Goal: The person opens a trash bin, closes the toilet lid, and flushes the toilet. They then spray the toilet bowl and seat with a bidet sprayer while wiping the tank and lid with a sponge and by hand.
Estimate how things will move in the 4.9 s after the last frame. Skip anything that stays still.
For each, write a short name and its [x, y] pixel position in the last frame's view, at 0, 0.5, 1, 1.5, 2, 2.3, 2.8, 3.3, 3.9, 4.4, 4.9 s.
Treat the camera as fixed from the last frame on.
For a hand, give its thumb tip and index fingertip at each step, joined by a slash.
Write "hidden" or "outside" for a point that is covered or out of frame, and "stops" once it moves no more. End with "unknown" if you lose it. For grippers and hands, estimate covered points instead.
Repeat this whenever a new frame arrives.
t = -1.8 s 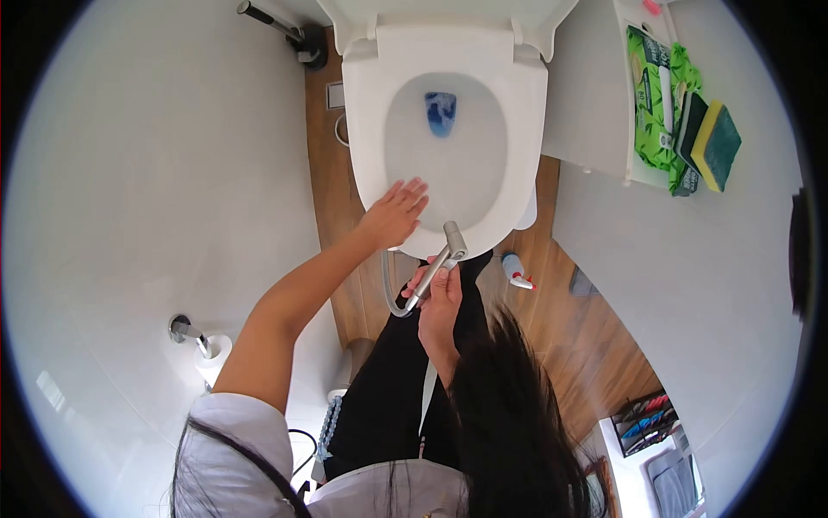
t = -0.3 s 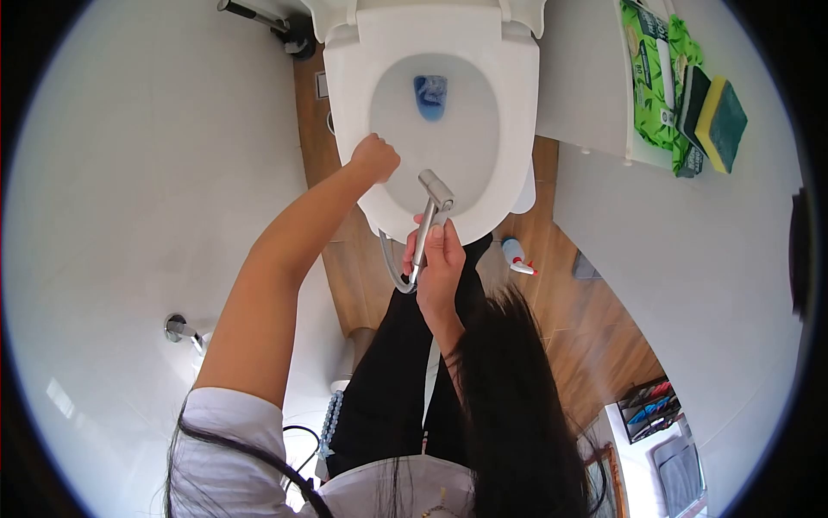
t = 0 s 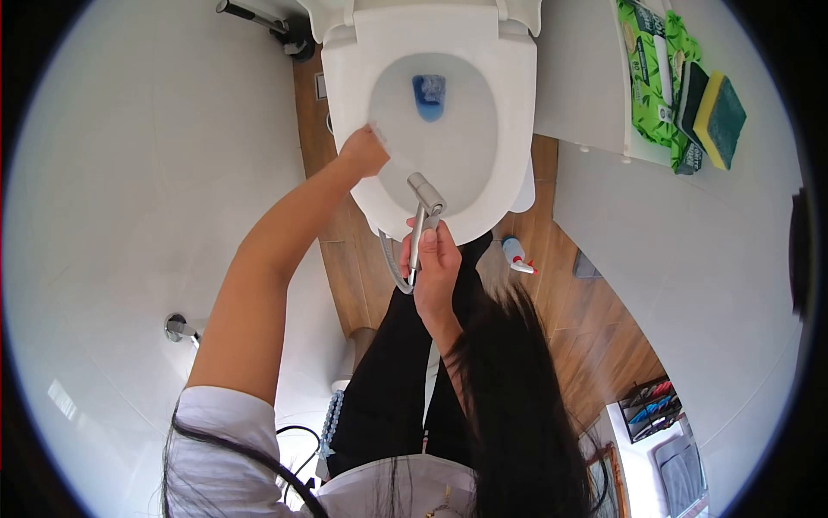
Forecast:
metal handheld bidet sprayer: [422, 218] [455, 204] [443, 195] [437, 184] [448, 164] [405, 171] [427, 173] [474, 170] [467, 208] [502, 186] [508, 191]
left hand: [370, 155]/[370, 153] [375, 163]/[369, 159] [381, 175]/[370, 160] [394, 203]/[393, 193] [405, 182]/[398, 191] [412, 174]/[417, 176] [413, 184]/[419, 178] unknown
right hand: [432, 222]/[410, 220] [467, 211]/[440, 200] [453, 205]/[426, 194] [448, 199]/[420, 183] [450, 185]/[425, 166] [406, 191]/[380, 174] [416, 200]/[388, 169] [487, 180]/[458, 158] [471, 218]/[451, 200] [503, 198]/[484, 171] [511, 205]/[492, 174]

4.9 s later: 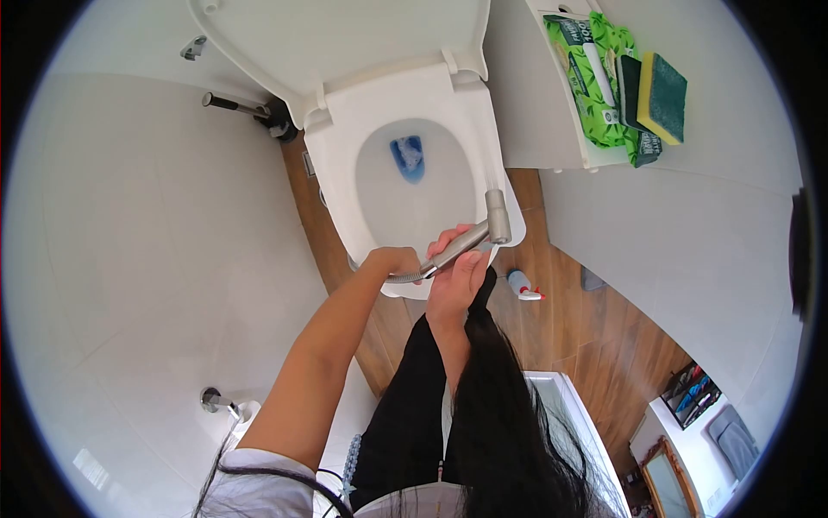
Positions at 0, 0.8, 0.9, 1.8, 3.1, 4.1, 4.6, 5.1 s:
metal handheld bidet sprayer: [477, 233] [450, 349] [454, 371] [452, 169] [489, 54] [403, 54] [354, 60] [338, 230]
white toilet seat: [413, 188] [418, 206] [420, 212] outside outside outside outside [349, 14]
left hand: [416, 277]/[414, 269] [427, 293]/[407, 292] [422, 296]/[403, 296] outside unknown
right hand: [480, 245]/[462, 222] [448, 362]/[437, 335] [440, 383]/[438, 355] [459, 228]/[412, 149] [492, 82]/[436, 55] unknown

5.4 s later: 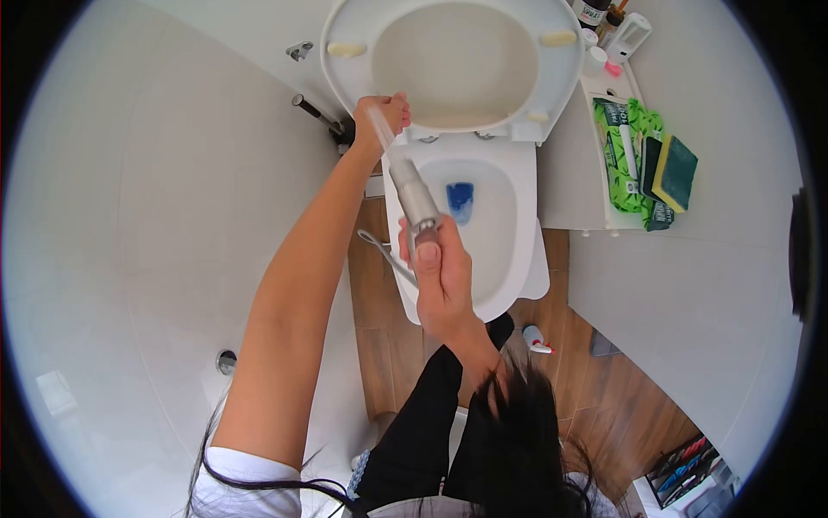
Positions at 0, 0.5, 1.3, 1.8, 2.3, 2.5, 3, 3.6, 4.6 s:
metal handheld bidet sprayer: [417, 210] [415, 194] [466, 248] [569, 240] [542, 230] [505, 218] [453, 238] [455, 261] [450, 257]
left hand: [404, 88]/[406, 105] [391, 105]/[386, 115] [442, 210]/[445, 211] [460, 209]/[463, 205] [459, 238]/[460, 241] [458, 233]/[461, 245] [438, 253]/[436, 265] [455, 258]/[448, 275] [452, 259]/[445, 277]
right hand: [425, 236]/[406, 222] [421, 219]/[404, 205] [470, 263]/[453, 252] [574, 252]/[546, 228] [549, 236]/[528, 225] [513, 223]/[493, 214] [473, 234]/[471, 229] [493, 231]/[479, 232] [483, 220]/[477, 220]

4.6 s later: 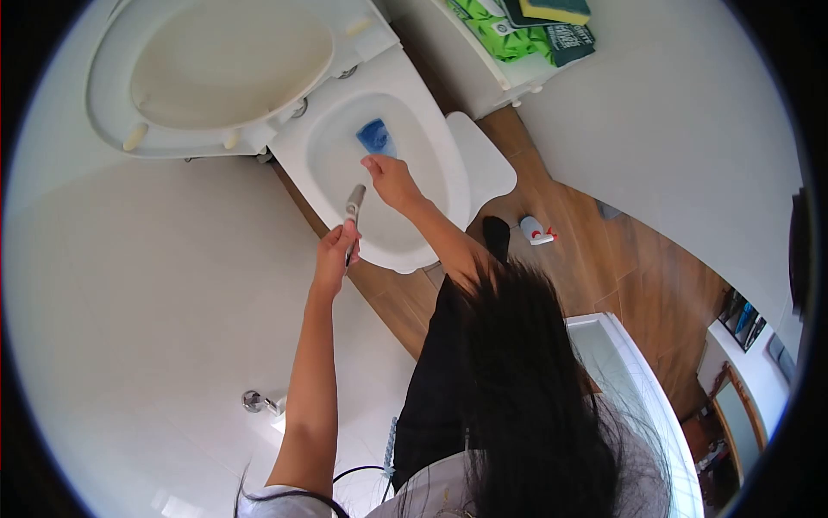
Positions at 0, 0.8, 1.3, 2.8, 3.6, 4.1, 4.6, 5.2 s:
metal handheld bidet sprayer: [352, 218] [335, 149] [343, 150] [344, 223] [381, 247] [348, 221] [387, 231] [362, 235]
left hand: [352, 219]/[361, 237] [333, 145]/[349, 168] [331, 149]/[346, 172] [335, 225]/[355, 245] [374, 246]/[372, 268] [344, 227]/[353, 239] [361, 209]/[366, 208] [371, 189]/[369, 195]
right hand: [370, 160]/[367, 162] [404, 198]/[402, 201] [403, 198]/[401, 201] [379, 175]/[366, 160] [427, 192]/[425, 178] [353, 216]/[355, 220] [384, 223]/[378, 222] [360, 235]/[355, 234]

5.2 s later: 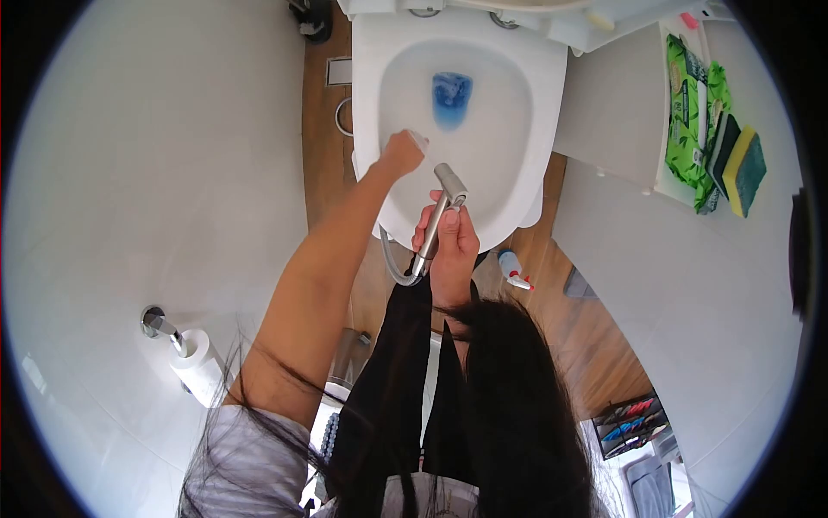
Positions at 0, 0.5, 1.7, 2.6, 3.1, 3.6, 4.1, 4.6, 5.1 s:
metal handheld bidet sprayer: [444, 205] [432, 199] [465, 168] [442, 200] [489, 183] [469, 185] [484, 263] [472, 266] [459, 271]
left hand: [430, 143]/[420, 146] [413, 112]/[412, 116] [453, 59]/[456, 23] [404, 104]/[409, 70] [455, 113]/[459, 114] [443, 127]/[449, 126] [454, 168]/[456, 166] [448, 190]/[449, 186] [402, 187]/[395, 182]
right hand: [449, 205]/[429, 194] [437, 201]/[418, 189] [468, 175]/[451, 155] [437, 203]/[432, 187] [484, 182]/[474, 170] [467, 189]/[460, 169] [486, 263]/[473, 251] [482, 270]/[459, 253] [471, 273]/[446, 258]

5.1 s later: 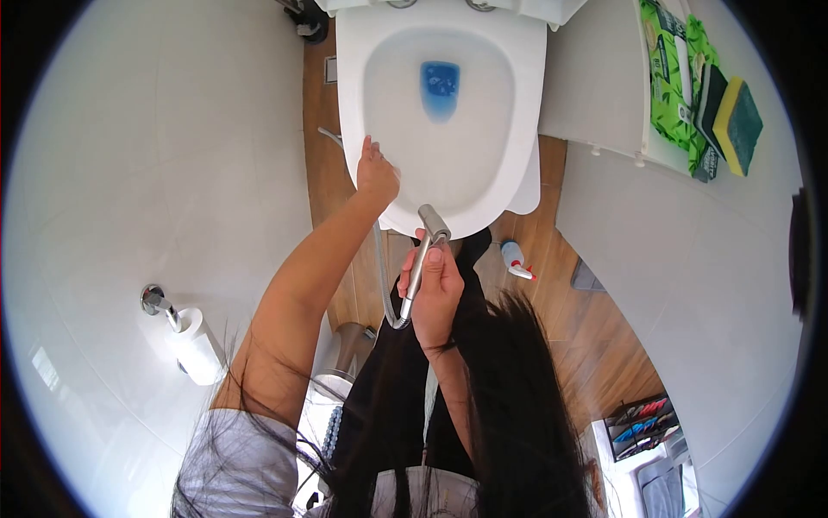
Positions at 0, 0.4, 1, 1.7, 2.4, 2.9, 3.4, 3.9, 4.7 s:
metal handheld bidet sprayer: [427, 242] [432, 241] [477, 236] [442, 229] [468, 216] [445, 188] [496, 132] [428, 74] [378, 393]
white toilet seat: [505, 5] [505, 5] [505, 5] [505, 5] [505, 5] [505, 5] [505, 5] [505, 5] [379, 27]
left hand: [388, 172]/[382, 168] [386, 170]/[380, 169] [366, 155]/[376, 137] [397, 184]/[387, 185] [489, 137]/[485, 146] [441, 80]/[439, 89] outside [374, 2]/[363, 4] [244, 143]/[235, 107]
right hand: [438, 243]/[416, 230] [440, 239]/[419, 233] [488, 234]/[468, 222] [446, 231]/[430, 230] [463, 220]/[459, 211] [436, 196]/[436, 180] [532, 150]/[487, 108] [425, 76]/[418, 62] [343, 383]/[351, 359]

